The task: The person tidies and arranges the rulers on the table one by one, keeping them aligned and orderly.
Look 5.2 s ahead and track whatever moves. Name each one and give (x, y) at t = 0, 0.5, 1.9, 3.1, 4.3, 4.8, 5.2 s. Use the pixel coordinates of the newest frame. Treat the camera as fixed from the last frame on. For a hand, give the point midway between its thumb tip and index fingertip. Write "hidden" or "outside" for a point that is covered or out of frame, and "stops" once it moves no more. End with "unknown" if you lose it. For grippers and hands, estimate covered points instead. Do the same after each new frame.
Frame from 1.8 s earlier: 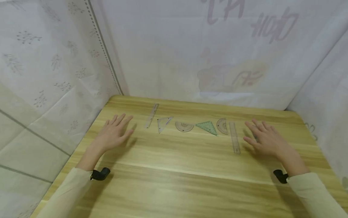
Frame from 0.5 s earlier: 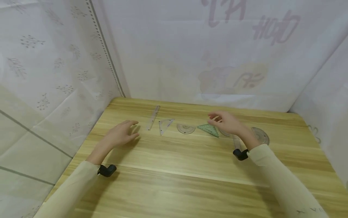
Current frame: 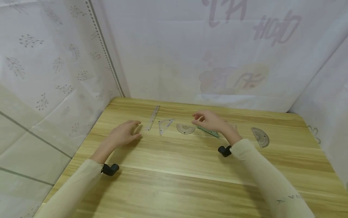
clear straight ruler: (153, 118) (153, 118) (153, 118) (154, 118) (151, 122) stops
left hand: (136, 129) (139, 128) (146, 125) (145, 125) (145, 130) stops
right hand: (188, 119) (182, 119) (170, 116) (175, 119) (176, 121) (167, 123) (160, 121)

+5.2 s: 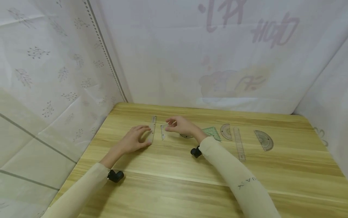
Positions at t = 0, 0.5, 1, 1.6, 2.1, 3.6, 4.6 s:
right hand: (161, 126) (165, 124) (162, 122) (166, 123) (161, 125) (152, 123) (153, 118)

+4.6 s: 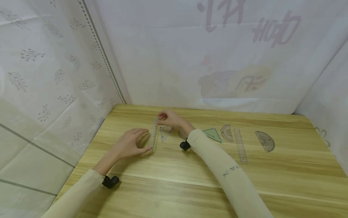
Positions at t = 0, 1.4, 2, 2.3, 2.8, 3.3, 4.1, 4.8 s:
clear straight ruler: (154, 134) (156, 130) (157, 130) (157, 130) (160, 131) (165, 133) (175, 132) (182, 139)
left hand: (145, 141) (149, 143) (150, 143) (150, 144) (152, 145) (157, 146) (167, 146) (173, 153)
right hand: (152, 119) (155, 114) (155, 115) (155, 115) (157, 115) (163, 116) (173, 116) (181, 123)

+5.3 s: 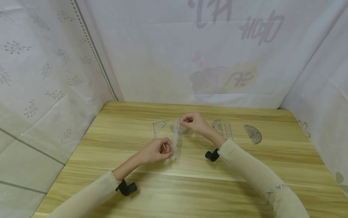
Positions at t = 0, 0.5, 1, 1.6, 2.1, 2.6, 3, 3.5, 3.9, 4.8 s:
clear straight ruler: (176, 139) (176, 146) (174, 152) (174, 155) (174, 155) (172, 157) (172, 158) (170, 161) (169, 163) (169, 166)
left hand: (168, 153) (167, 161) (164, 167) (164, 170) (164, 170) (163, 171) (162, 172) (160, 175) (159, 175) (159, 171)
right hand: (175, 124) (176, 131) (174, 137) (174, 140) (173, 141) (171, 142) (170, 143) (169, 146) (169, 149) (170, 149)

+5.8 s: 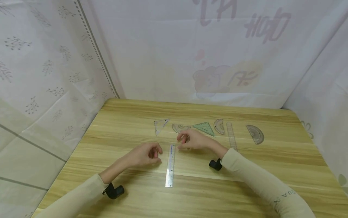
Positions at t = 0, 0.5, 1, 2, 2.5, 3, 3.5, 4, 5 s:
left hand: (156, 159) (153, 155) (154, 152) (148, 139) (148, 137) (150, 135) (150, 135) (150, 133) (151, 128)
right hand: (173, 145) (177, 141) (176, 138) (170, 126) (168, 122) (164, 120) stops

